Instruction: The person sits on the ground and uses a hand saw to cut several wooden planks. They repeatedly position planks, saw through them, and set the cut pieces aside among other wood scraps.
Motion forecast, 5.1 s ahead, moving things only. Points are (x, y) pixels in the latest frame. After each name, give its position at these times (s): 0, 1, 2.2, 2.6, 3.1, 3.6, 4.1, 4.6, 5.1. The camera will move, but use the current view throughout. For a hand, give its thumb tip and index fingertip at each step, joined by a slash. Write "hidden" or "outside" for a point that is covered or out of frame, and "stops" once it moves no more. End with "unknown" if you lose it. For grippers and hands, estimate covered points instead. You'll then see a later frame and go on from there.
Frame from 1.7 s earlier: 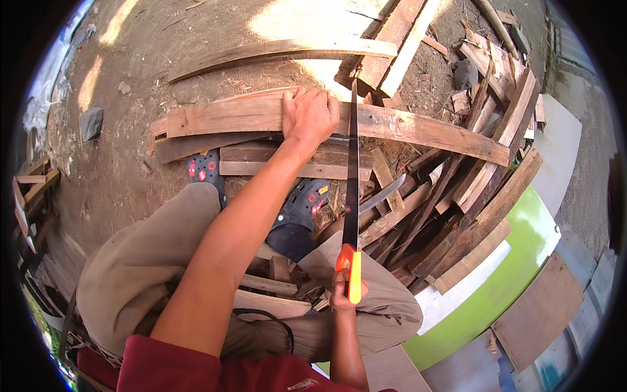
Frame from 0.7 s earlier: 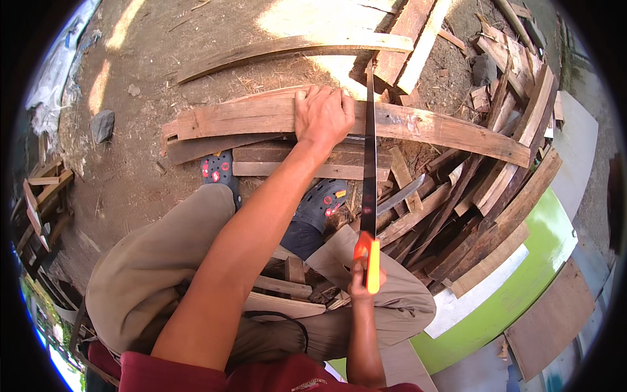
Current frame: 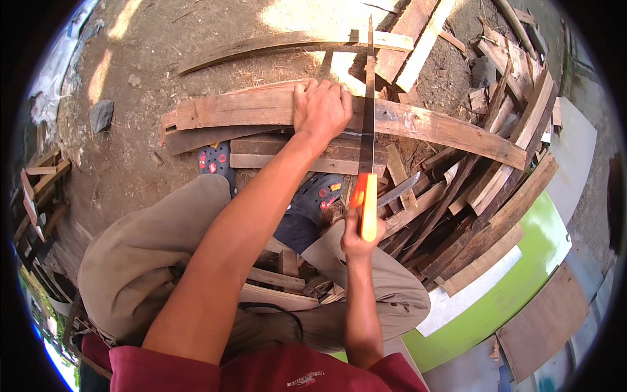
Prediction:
long brown wooden plank: (356, 114) (356, 112) (357, 86) (215, 115) (247, 200) (416, 270) (393, 198) (379, 146) (390, 174)
hand saw with orange handle: (368, 145) (361, 178) (380, 298) (397, 311) (389, 305) (416, 337) (402, 343) (361, 369) (392, 340)
left hand: (344, 90)/(335, 96) (342, 86)/(333, 91) (302, 91)/(313, 59) (148, 104)/(155, 84) (166, 169)/(194, 174) (289, 259)/(390, 313) (329, 186)/(362, 159) (331, 139)/(358, 109) (335, 162)/(358, 133)
right hand: (350, 213)/(349, 214) (344, 252)/(342, 251) (335, 319)/(332, 321) (350, 322)/(342, 313) (347, 312)/(353, 302) (356, 334)/(359, 326) (345, 346)/(349, 331) (325, 373)/(335, 362) (359, 348)/(366, 328)

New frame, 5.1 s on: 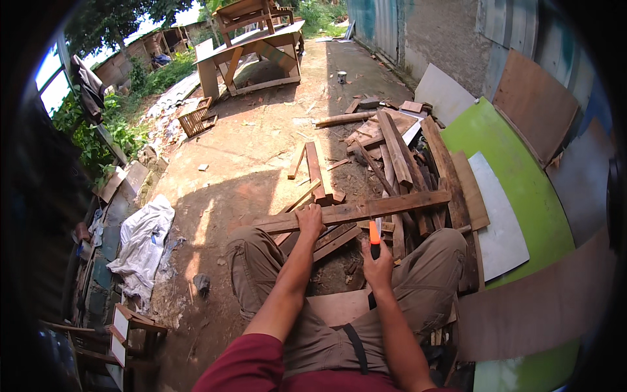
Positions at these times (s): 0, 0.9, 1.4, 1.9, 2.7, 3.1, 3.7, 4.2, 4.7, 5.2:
long brown wooden plank: (343, 214) (347, 224) (346, 236) (343, 235) (364, 222) (354, 231) (354, 232) (356, 228) (356, 229) (352, 227)
hand saw with orange handle: (374, 223) (366, 229) (354, 237) (350, 234) (391, 233) (358, 244) (355, 249) (354, 242) (353, 237) (340, 226)
left hand: (321, 228)/(315, 210) (322, 239)/(319, 225) (332, 250)/(324, 234) (324, 249)/(321, 233) (336, 244)/(325, 230) (340, 227)/(334, 233) (334, 226)/(332, 236) (337, 248)/(328, 228) (326, 241)/(324, 233) (323, 245)/(320, 234)
right hand: (362, 240)/(367, 241) (364, 254)/(368, 253) (352, 262)/(357, 264) (351, 257)/(356, 261) (386, 273)/(391, 279) (364, 272)/(371, 273) (356, 279)/(361, 281) (355, 265)/(359, 272) (350, 261)/(358, 261) (340, 255)/(348, 253)

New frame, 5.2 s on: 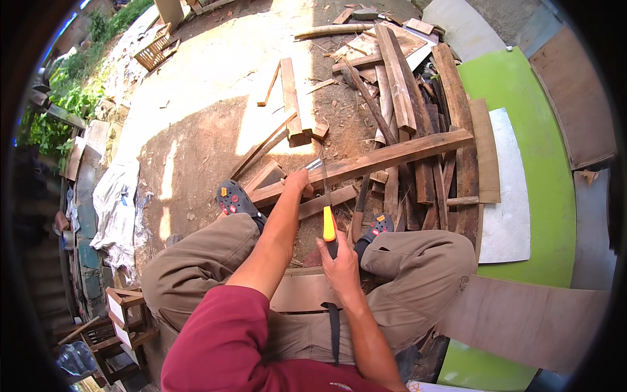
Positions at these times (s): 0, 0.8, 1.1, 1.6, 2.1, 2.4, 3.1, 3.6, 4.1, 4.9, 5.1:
long brown wooden plank: (345, 170) (347, 177) (342, 179) (342, 182) (345, 180) (346, 182) (352, 177) (347, 174) (343, 174) stops
hand saw with orange handle: (326, 196) (334, 198) (335, 215) (341, 230) (343, 215) (345, 220) (345, 210) (330, 203) (332, 195) (329, 206) (327, 186)
left hand: (309, 191)/(306, 176) (320, 195)/(319, 179) (317, 194)/(316, 180) (322, 196)/(322, 180) (329, 188)/(319, 180) (324, 171)/(318, 183) (328, 188)/(319, 174) (310, 197)/(311, 173) (314, 192)/(317, 174) (318, 196)/(320, 178) (320, 197)/(321, 178)
right hand: (323, 240)/(334, 234) (334, 237)/(345, 242) (338, 249)/(345, 252) (340, 269)/(345, 272) (341, 252)/(343, 257) (340, 259)/(344, 266) (349, 251)/(352, 254) (320, 246)/(328, 248) (327, 227)/(338, 226) (327, 242)/(336, 246) (330, 215)/(337, 219)

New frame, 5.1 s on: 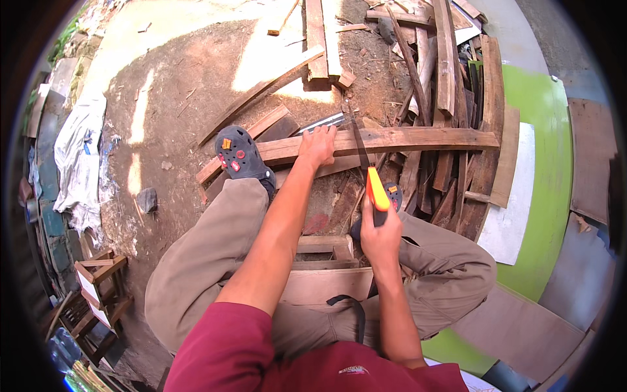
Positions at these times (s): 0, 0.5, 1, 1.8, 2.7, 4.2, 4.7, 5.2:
hand saw with orange handle: (365, 162) (364, 147) (362, 158) (362, 145) (360, 221) (362, 154) (361, 143) (359, 147)
left hand: (327, 157)/(331, 134) (327, 158)/(331, 135) (327, 155)/(331, 131) (330, 159)/(335, 135) (344, 167)/(334, 132) (330, 159)/(330, 136) stops
right hand: (367, 199)/(372, 203) (364, 191)/(367, 193) (367, 207)/(369, 208) (363, 192)/(366, 192) (350, 267)/(353, 271) (365, 199)/(365, 208) (358, 185)/(359, 196) (357, 195)/(358, 202)

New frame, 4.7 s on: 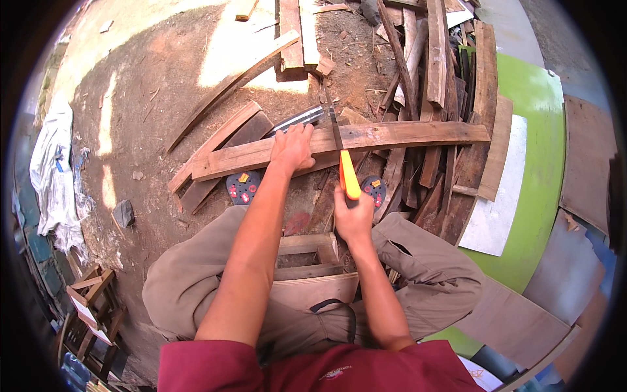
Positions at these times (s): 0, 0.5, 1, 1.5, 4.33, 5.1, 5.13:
long brown wooden plank: (335, 138) (331, 142) (332, 141) (331, 141) (324, 85) (315, 98) (313, 93)
hand saw with orange handle: (340, 145) (338, 149) (340, 136) (340, 143) (434, 187) (409, 36) (402, 32)
left hand: (307, 158)/(306, 133) (307, 160)/(307, 135) (307, 157)/(308, 134) (306, 157)/(306, 134) (289, 97)/(272, 71) (273, 110)/(265, 80) (272, 108)/(266, 79)
right hand: (338, 193)/(340, 203) (338, 202)/(339, 209) (338, 191)/(339, 197) (339, 200)/(341, 209) (388, 218)/(388, 202) (378, 118)/(393, 87) (377, 117)/(389, 81)

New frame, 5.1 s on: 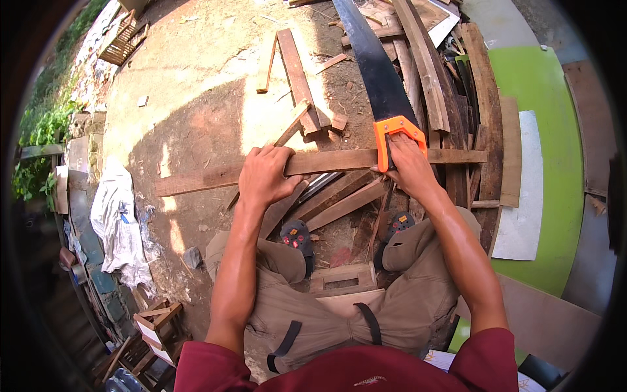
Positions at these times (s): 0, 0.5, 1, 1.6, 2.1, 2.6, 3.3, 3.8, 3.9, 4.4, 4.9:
long brown wooden plank: (326, 161) (319, 192) hidden hidden hidden hidden hidden hidden hidden hidden outside
hand saw with orange handle: (385, 86) (355, 64) hidden hidden hidden hidden hidden (556, 332) (561, 339) hidden hidden
left hand: (299, 177)/(290, 157) (248, 235)/(226, 188) unknown
right hand: (381, 166)/(384, 135) (415, 198)/(403, 147) unknown

